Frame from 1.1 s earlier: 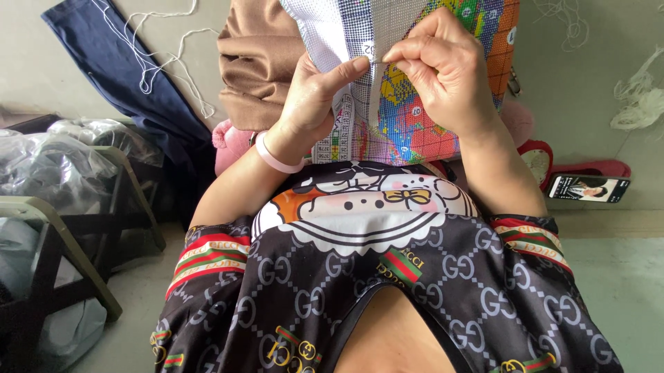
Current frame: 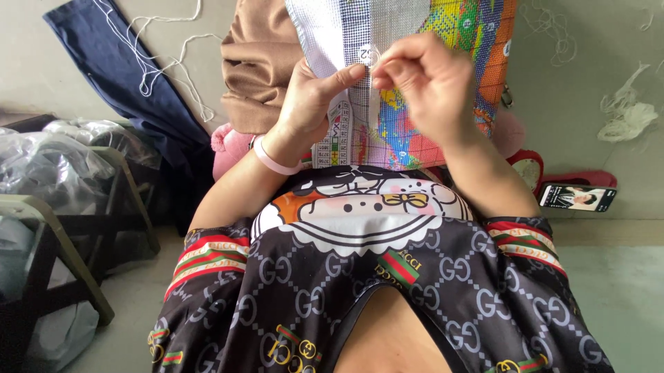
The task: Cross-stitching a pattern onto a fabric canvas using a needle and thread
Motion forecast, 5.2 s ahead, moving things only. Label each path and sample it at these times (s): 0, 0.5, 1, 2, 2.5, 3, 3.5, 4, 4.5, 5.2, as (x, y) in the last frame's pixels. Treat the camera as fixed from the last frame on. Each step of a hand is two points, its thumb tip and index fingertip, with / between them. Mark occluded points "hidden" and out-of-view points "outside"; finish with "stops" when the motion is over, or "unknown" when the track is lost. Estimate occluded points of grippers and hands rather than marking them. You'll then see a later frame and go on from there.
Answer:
needle with white thread: (375, 68) (411, 64) (382, 64) (378, 68) (378, 67) (379, 67) (380, 67) (359, 66) (380, 71) (380, 67)
right hand: (388, 63)/(385, 63) (454, 53)/(456, 55) (398, 70)/(390, 69) (405, 74)/(384, 64) (391, 63)/(389, 63) (393, 66)/(388, 63) (388, 65)/(391, 66) (366, 60)/(369, 68) (396, 67)/(396, 72) (397, 68)/(385, 68)

